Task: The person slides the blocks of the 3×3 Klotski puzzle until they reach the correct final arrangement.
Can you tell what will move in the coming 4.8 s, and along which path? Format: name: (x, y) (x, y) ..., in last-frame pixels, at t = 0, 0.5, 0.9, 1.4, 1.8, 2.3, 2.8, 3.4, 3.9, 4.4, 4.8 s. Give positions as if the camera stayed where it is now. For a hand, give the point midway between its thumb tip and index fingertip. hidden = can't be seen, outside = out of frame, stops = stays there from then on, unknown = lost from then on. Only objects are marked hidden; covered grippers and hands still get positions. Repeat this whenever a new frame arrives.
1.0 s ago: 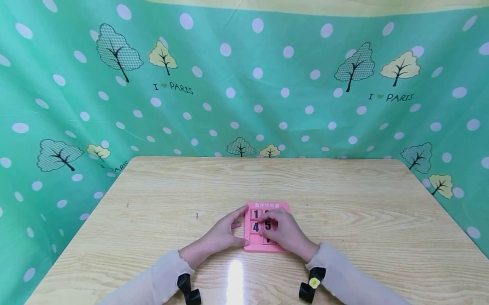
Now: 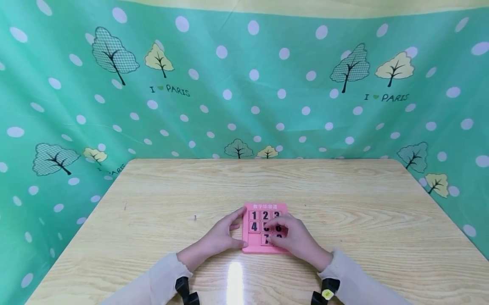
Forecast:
pink number 7 tile: (267, 240) (267, 240) (267, 240) (267, 240) (266, 239) (261, 239) (255, 240) stops
right hand: (264, 236) (271, 240) (271, 241) (271, 241) (269, 242) (264, 244) (259, 243) (258, 242) (265, 240) (277, 241) (281, 240)

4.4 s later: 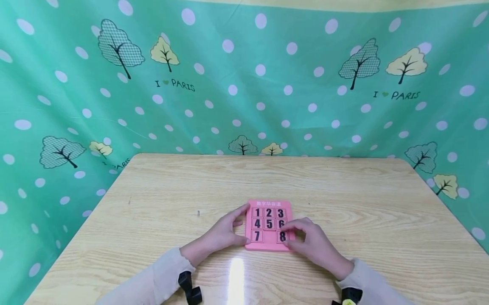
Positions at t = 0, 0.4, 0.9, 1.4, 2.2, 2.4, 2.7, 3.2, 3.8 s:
pink number 8 tile: (283, 236) (283, 236) (283, 236) (283, 238) (278, 236) (276, 236) (273, 236) (270, 237) (269, 236)

